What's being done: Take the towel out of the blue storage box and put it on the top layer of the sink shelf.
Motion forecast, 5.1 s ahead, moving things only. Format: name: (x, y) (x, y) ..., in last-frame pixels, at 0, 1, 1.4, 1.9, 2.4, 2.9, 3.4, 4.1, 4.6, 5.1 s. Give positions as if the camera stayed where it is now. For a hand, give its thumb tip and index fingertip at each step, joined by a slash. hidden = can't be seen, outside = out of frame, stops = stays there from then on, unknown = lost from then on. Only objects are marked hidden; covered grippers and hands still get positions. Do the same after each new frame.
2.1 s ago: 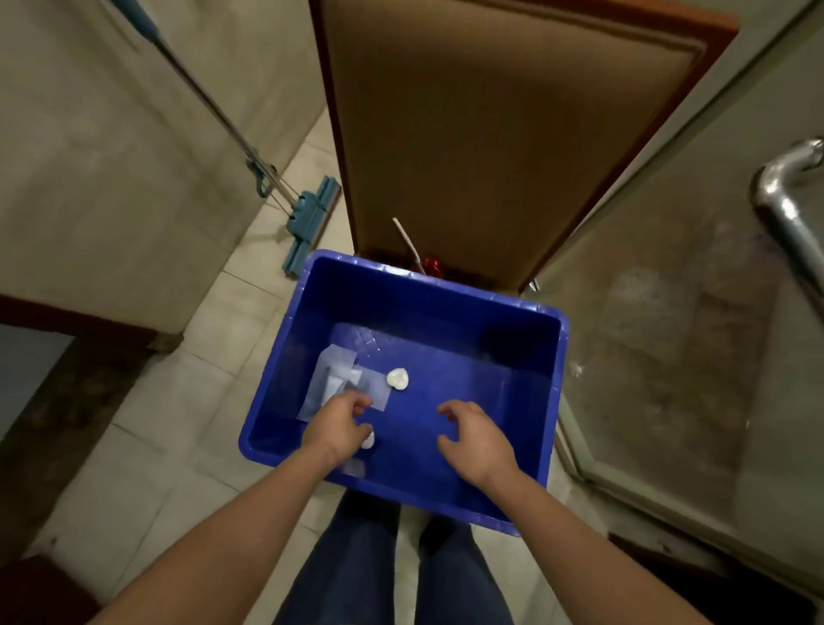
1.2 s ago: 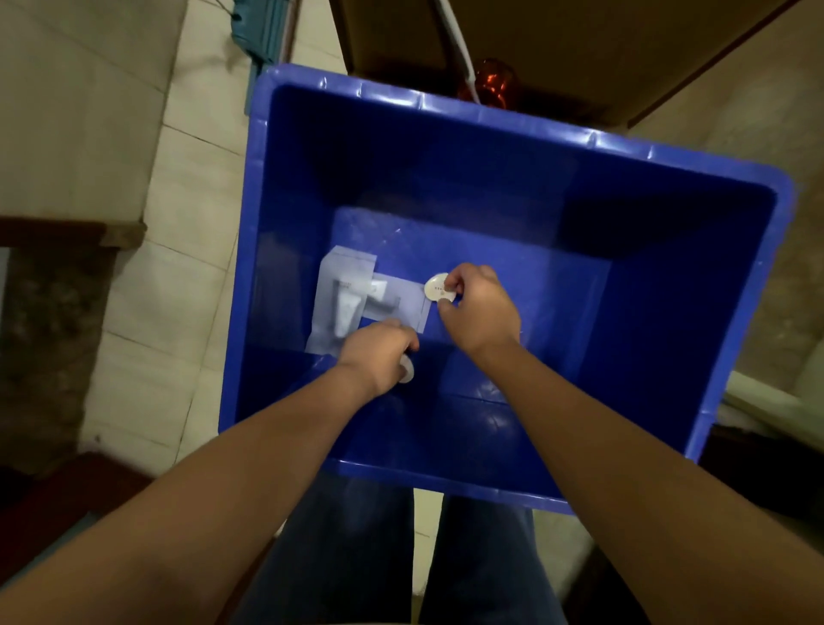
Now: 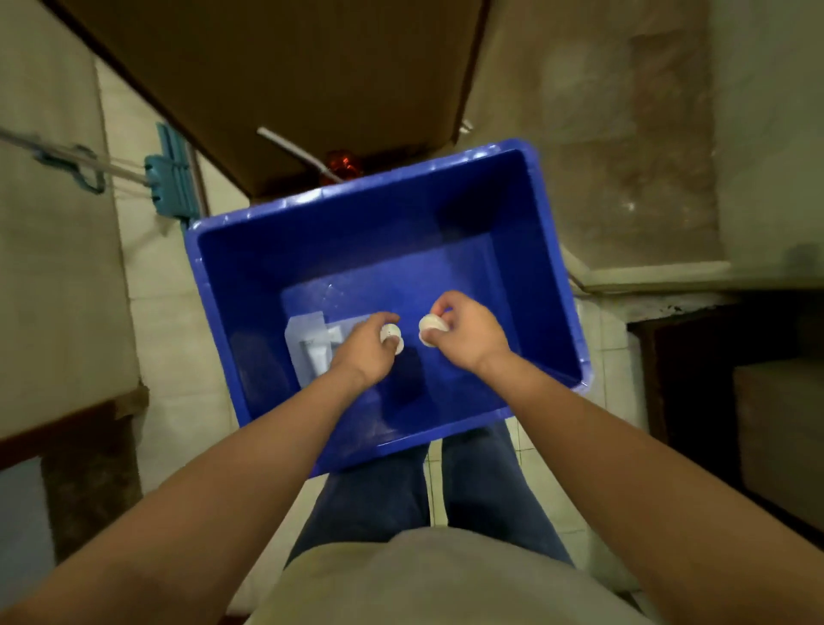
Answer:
small white heart-shaped soap: (391, 338) outside outside hidden hidden hidden hidden outside outside outside
small white heart-shaped soap: (433, 329) outside outside hidden hidden hidden hidden hidden outside outside
left hand: (392, 336)/(397, 318) outside outside outside outside unknown
right hand: (426, 329)/(434, 320) outside outside outside outside unknown

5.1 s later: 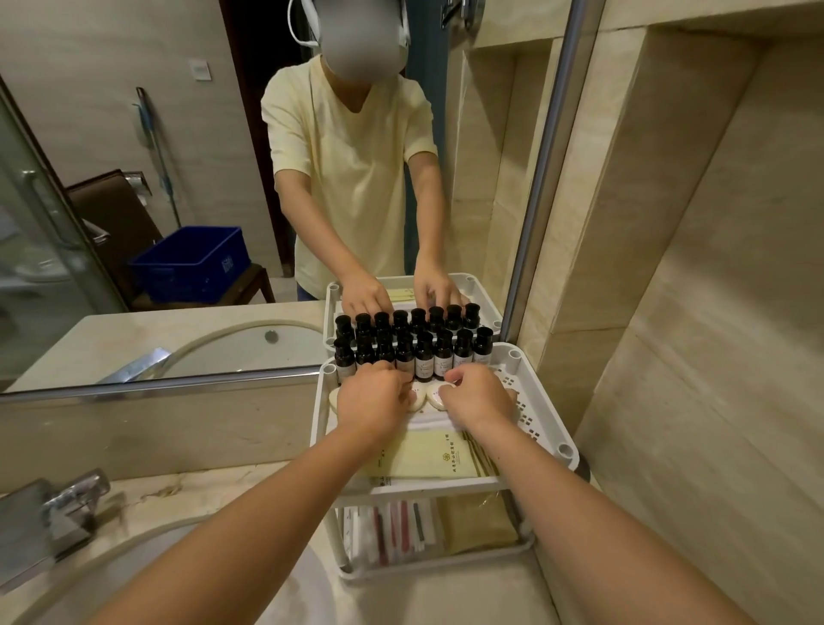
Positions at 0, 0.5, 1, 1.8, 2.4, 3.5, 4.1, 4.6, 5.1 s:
small white heart-shaped soap: (412, 397) (385, 423) (385, 423) hidden hidden hidden hidden hidden hidden
small white heart-shaped soap: (442, 396) (416, 425) (416, 425) hidden hidden hidden hidden hidden hidden
left hand: (407, 386)/(405, 384) (377, 388)/(383, 367) (187, 472)/(192, 443) unknown
right hand: (450, 382)/(446, 370) (409, 376)/(403, 364) (249, 442)/(238, 427) unknown

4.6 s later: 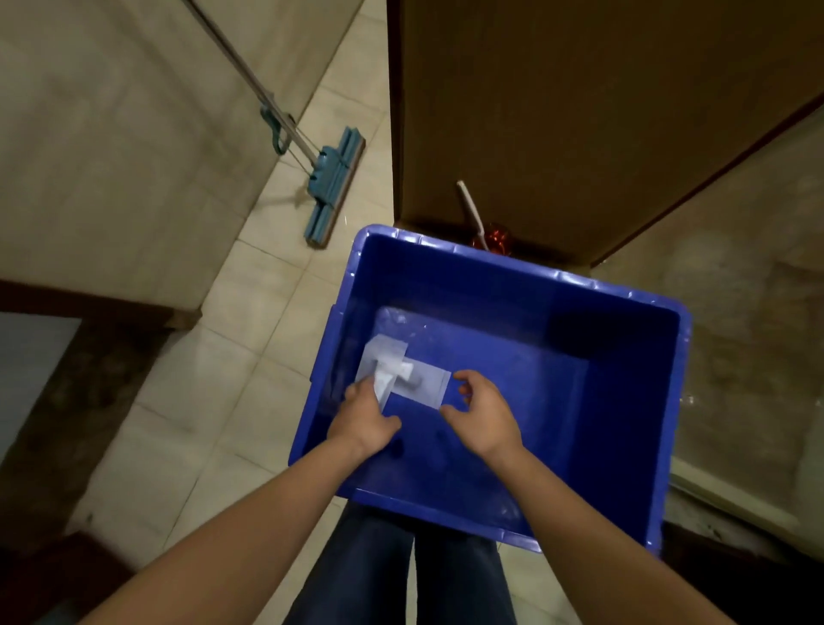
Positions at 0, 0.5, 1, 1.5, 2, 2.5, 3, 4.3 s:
translucent toiletry packet: (380, 370) (380, 370) (394, 372) (408, 379) (448, 373) (522, 425) outside hidden
translucent toiletry packet: (420, 380) (420, 380) (420, 378) (440, 378) (495, 390) (578, 480) outside hidden
left hand: (396, 420)/(377, 379) (395, 413)/(355, 372) (392, 399)/(358, 365) (411, 390)/(390, 379) (446, 379)/(440, 368) (536, 414)/(532, 408) outside unknown
right hand: (444, 405)/(455, 372) (423, 387)/(433, 357) (423, 377)/(423, 353) (447, 375)/(456, 372) (519, 396)/(520, 390) (567, 513)/(610, 448) outside unknown

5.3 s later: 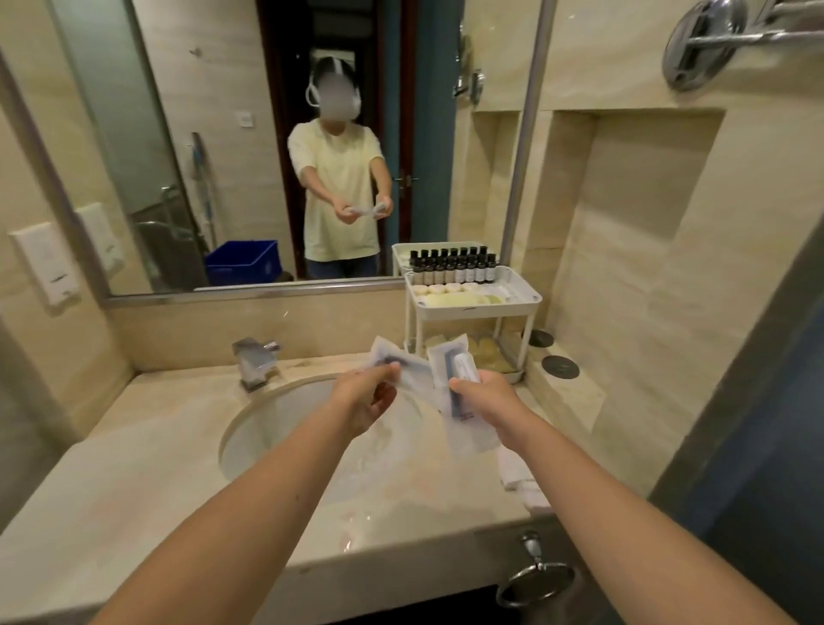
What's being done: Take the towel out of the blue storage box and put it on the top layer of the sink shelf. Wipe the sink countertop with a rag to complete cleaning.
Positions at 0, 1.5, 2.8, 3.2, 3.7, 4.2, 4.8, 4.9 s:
translucent toiletry packet: (404, 370) (483, 280) (495, 288) hidden hidden hidden hidden hidden
translucent toiletry packet: (461, 393) (511, 275) (506, 289) stops
white cleaning rag: (519, 474) (519, 474) (519, 474) (519, 474) (519, 474) (519, 474) (519, 474) (537, 471)
left hand: (401, 369)/(393, 369) (477, 275)/(477, 264) (489, 287)/(493, 281) (481, 283)/(486, 271) (466, 321)/(471, 308) (495, 413)/(498, 392) (525, 464)/(518, 433) (523, 460)/(516, 433)
right hand: (453, 381)/(451, 384) (522, 274)/(511, 269) (519, 282)/(506, 283) (520, 285)/(511, 279) (513, 333)/(506, 321) (530, 433)/(529, 412) (534, 473)/(535, 440) (530, 479)/(530, 444)

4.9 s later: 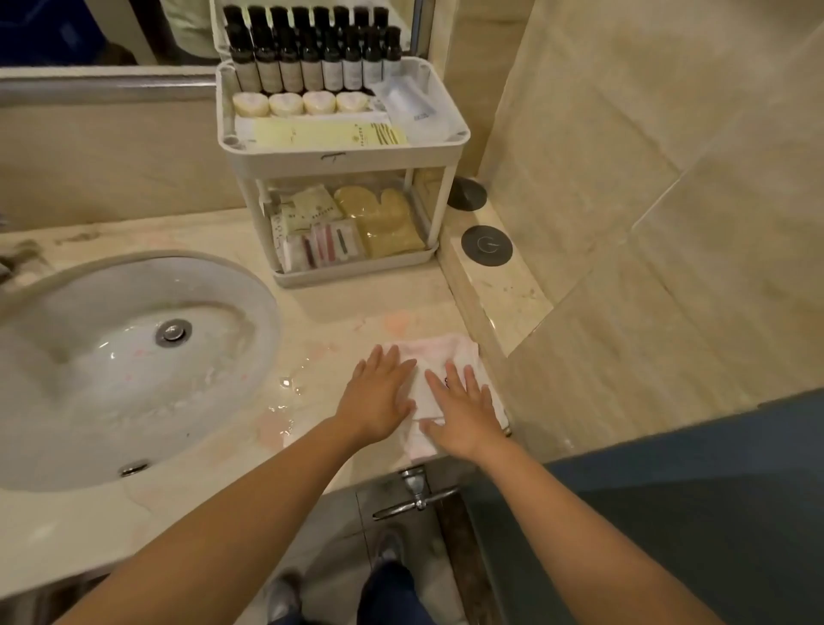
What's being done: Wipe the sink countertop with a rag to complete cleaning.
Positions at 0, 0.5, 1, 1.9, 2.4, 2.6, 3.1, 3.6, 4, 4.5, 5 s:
white cleaning rag: (438, 387) (437, 396) (425, 385) (404, 358) (384, 356) (376, 360) (353, 374) (343, 385) (333, 398) (308, 421) (246, 445)
left hand: (413, 395)/(412, 353) (400, 360)/(406, 351) (383, 333)/(389, 333) (348, 299)/(360, 297) (303, 328)/(318, 325) (288, 344)/(304, 340) (265, 396)/(276, 388) (256, 429)/(263, 420) (237, 468)/(248, 458) (191, 512)/(202, 502) (75, 558)/(94, 547)
right hand: (421, 416)/(430, 365) (411, 405)/(419, 353) (398, 379)/(399, 333) (369, 339)/(369, 295) (353, 350)/(324, 314) (340, 364)/(310, 327) (317, 424)/(282, 372) (283, 450)/(269, 401) (273, 469)/(265, 415) (226, 516)/(221, 456) (143, 611)/(120, 499)

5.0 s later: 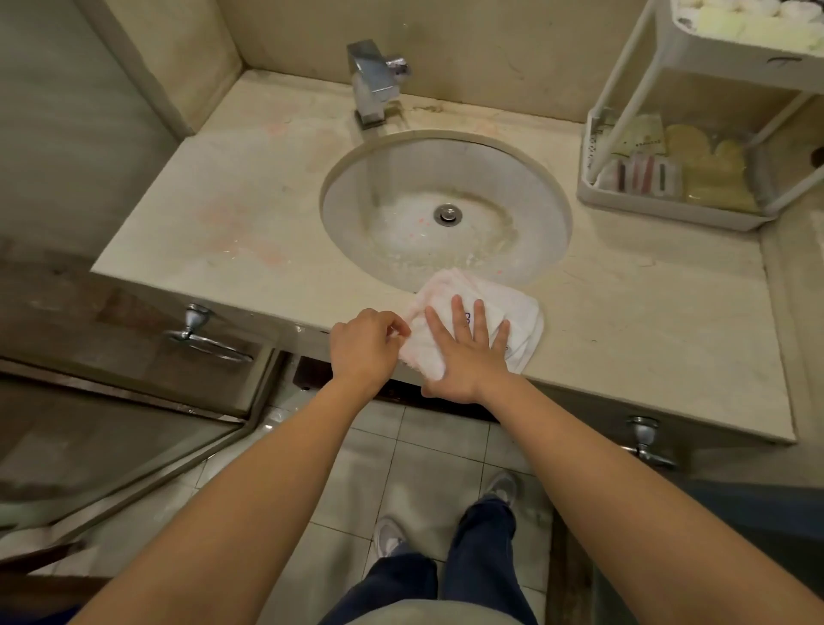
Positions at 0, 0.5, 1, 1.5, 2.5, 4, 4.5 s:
white cleaning rag: (472, 329) (408, 307) (368, 290) (327, 265) (209, 211) (199, 225) (209, 223)
left hand: (396, 331)/(405, 332) (329, 306)/(343, 311) (284, 284)/(301, 284) (247, 258)/(263, 258) (128, 210)/(140, 206) (182, 200)/(190, 189) (197, 189)/(206, 183)
right hand: (421, 393)/(430, 308) (375, 350)/(363, 291) (322, 323)/(320, 270) (281, 289)/(282, 243) (158, 223)/(155, 185) (208, 193)/(213, 192) (219, 182)/(217, 187)

